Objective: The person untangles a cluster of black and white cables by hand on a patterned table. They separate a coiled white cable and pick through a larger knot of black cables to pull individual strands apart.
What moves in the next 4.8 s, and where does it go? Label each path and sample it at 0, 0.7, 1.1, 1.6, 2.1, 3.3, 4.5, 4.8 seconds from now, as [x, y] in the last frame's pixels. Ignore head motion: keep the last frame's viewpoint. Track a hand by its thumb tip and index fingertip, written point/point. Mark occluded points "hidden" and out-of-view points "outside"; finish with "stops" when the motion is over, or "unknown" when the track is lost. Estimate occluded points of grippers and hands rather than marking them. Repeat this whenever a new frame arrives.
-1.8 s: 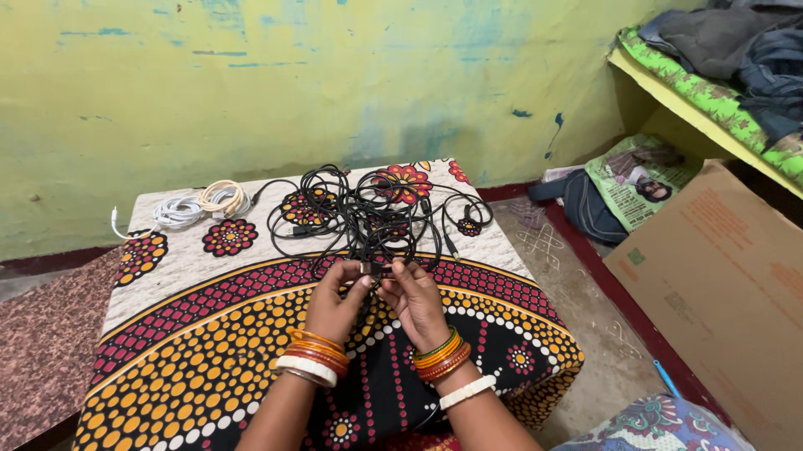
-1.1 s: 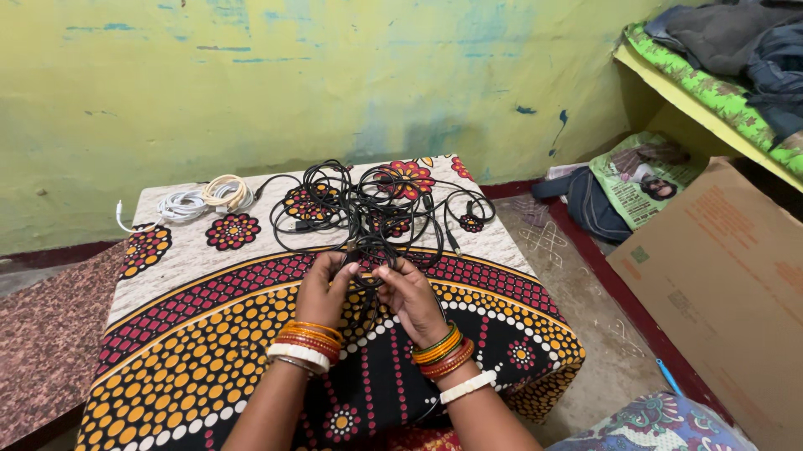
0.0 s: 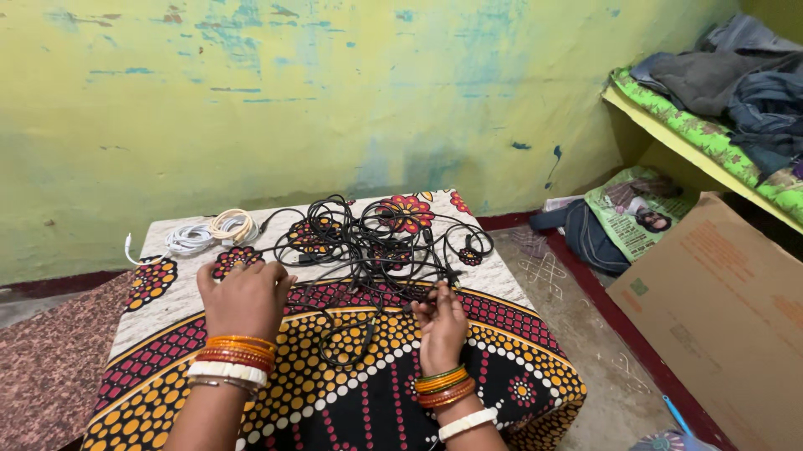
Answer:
black cable wound into a small coil: [420, 288] [403, 290] [387, 291] [386, 296] [379, 299] [351, 254] [371, 278] [372, 285]
left hand: [292, 274]/[277, 280] [300, 274]/[299, 270] [369, 272]/[371, 269] [377, 300]/[375, 294] [361, 287]/[372, 302] [357, 247]/[337, 242] [308, 279]/[306, 252] [353, 297]/[354, 287]
right hand: [446, 289]/[436, 286] [431, 286]/[422, 288] [413, 290]/[404, 285] [401, 296]/[398, 282] [399, 292]/[390, 279] [366, 238]/[356, 221] [385, 276]/[371, 262] [388, 276]/[374, 267]

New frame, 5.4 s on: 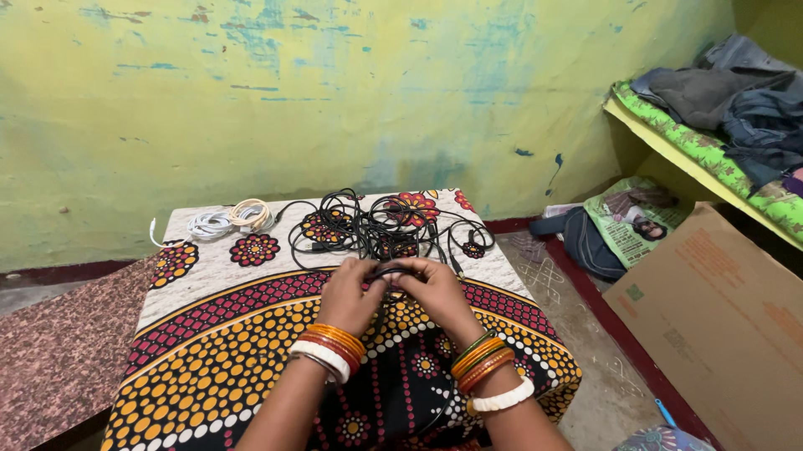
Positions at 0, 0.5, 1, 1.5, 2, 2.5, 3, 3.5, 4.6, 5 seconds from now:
black cable wound into a small coil: [385, 278] [383, 279] [389, 272] [407, 244] [408, 260] [395, 280] [390, 282] [393, 284] [393, 292] [390, 297]
left hand: [388, 282]/[376, 270] [368, 253]/[367, 277] [385, 260]/[379, 269] [366, 252]/[357, 268] [355, 287]/[336, 294] [358, 288]/[358, 260] [362, 266]/[377, 263] [375, 278]/[382, 282] [376, 269]/[378, 290] [379, 275]/[378, 291]
right hand: [397, 277]/[388, 263] [408, 272]/[390, 279] [389, 282]/[382, 254] [430, 233]/[419, 231] [439, 250]/[427, 248] [415, 279]/[404, 279] [410, 285]/[398, 287] [410, 287]/[402, 287] [416, 282]/[391, 300] [415, 283]/[393, 299]

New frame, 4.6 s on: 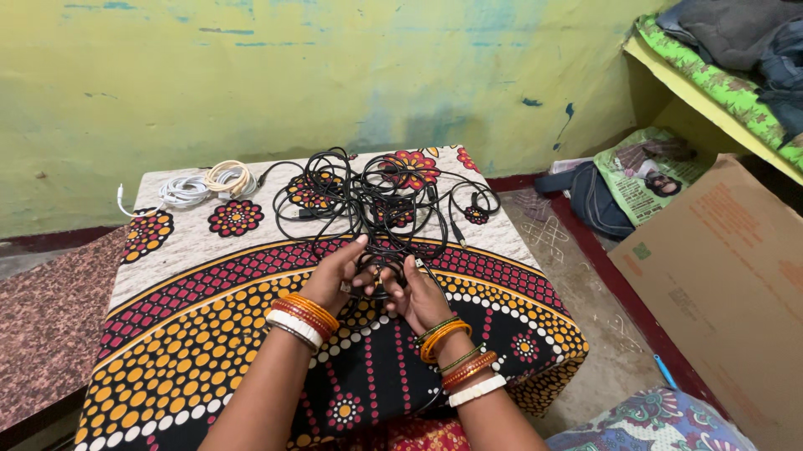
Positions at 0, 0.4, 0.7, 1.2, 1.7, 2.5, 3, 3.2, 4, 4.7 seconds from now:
black cable wound into a small coil: [384, 269] [382, 275] [379, 273] [377, 230] [411, 221] [424, 252] [393, 256] stops
left hand: [365, 245]/[367, 268] [369, 251]/[368, 268] [372, 251]/[371, 267] [380, 224]/[361, 213] [356, 258]/[347, 250] [297, 301]/[308, 295] [283, 269]/[284, 248] [323, 244]/[336, 220] [378, 258]/[383, 259] [375, 252]/[377, 262]
right hand: [410, 258]/[383, 277] [409, 258]/[385, 276] [398, 269]/[378, 272] [382, 244]/[373, 219] [435, 210]/[430, 200] [449, 250]/[439, 244] [413, 252]/[403, 247] [414, 255]/[401, 251] [419, 254]/[409, 256] [390, 271]/[405, 235]

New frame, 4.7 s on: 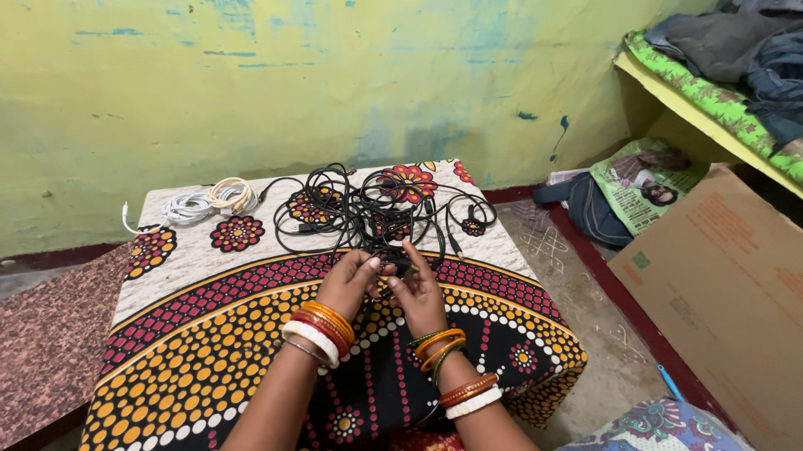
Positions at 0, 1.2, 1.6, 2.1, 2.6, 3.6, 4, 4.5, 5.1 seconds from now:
black cable wound into a small coil: [391, 262] [373, 244] [415, 198] [376, 234] [374, 260] [385, 258] [376, 255] [383, 257] [383, 228]
left hand: [375, 261]/[377, 272] [361, 224]/[348, 223] [315, 230]/[304, 232] [344, 279]/[346, 276] [334, 261]/[347, 245] [371, 268]/[384, 269] [359, 252]/[364, 267] [367, 246]/[372, 265] [333, 218]/[350, 240]
right hand: [390, 280]/[404, 244] [376, 238]/[368, 224] [436, 171]/[424, 161] [396, 222]/[384, 208] [401, 248]/[390, 238] [408, 256]/[394, 254] [389, 258]/[390, 229] [388, 256]/[383, 255] [415, 215]/[403, 227]

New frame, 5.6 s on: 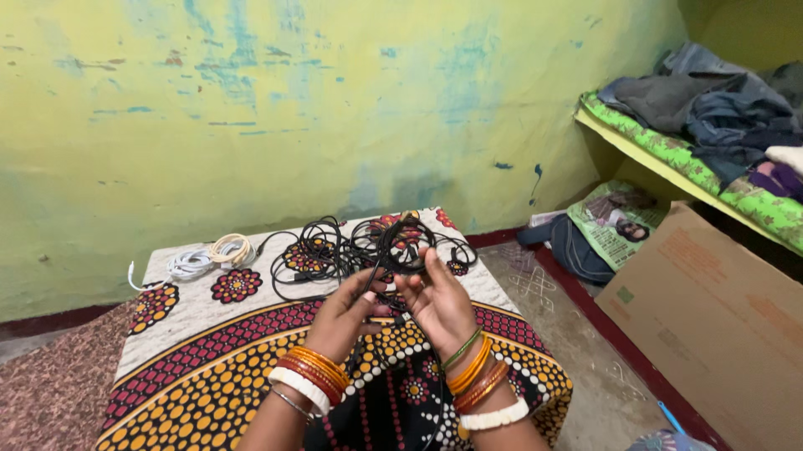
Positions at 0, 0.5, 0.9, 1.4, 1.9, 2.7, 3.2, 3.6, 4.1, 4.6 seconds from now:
black cable wound into a small coil: [405, 246] [380, 277] [372, 283] [362, 310] [346, 284] [363, 288] [365, 292] [388, 265] [388, 264] [370, 276]
left hand: [370, 293]/[377, 275] [350, 270]/[369, 274] [348, 270]/[363, 281] [351, 284]/[355, 299] [317, 263]/[330, 276] [356, 274]/[359, 270] [357, 267]/[344, 264] [347, 278]/[363, 278] [333, 255]/[352, 237] [352, 263]/[364, 268]
right hand: [436, 252]/[420, 252] [402, 279]/[386, 281] [389, 288]/[375, 291] [384, 290]/[370, 299] [385, 279]/[367, 274] [362, 284]/[354, 257] [363, 294]/[357, 282] [415, 249]/[403, 245] [414, 254]/[400, 258] [392, 262]/[379, 261]

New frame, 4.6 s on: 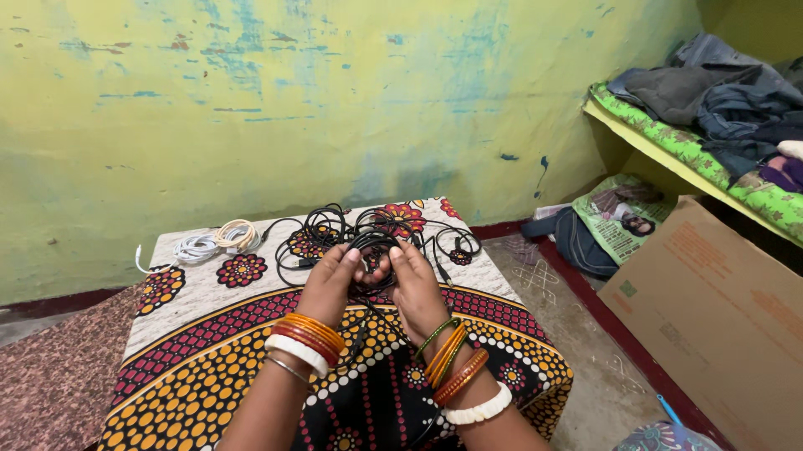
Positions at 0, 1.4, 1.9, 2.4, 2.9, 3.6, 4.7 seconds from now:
black cable wound into a small coil: [373, 263] [339, 287] [345, 302] [345, 300] [351, 301] [388, 287] [359, 301]
left hand: [355, 250]/[366, 255] [307, 285]/[321, 293] [315, 298]/[330, 306] [318, 297]/[330, 305] [324, 297]/[334, 305] [375, 295]/[385, 296] [332, 281]/[332, 304]
right hand: [395, 249]/[382, 248] [389, 288]/[379, 282] [400, 287]/[395, 286] [372, 306]/[366, 306] [365, 309]/[368, 293] [384, 291]/[389, 283] [397, 285]/[382, 287]

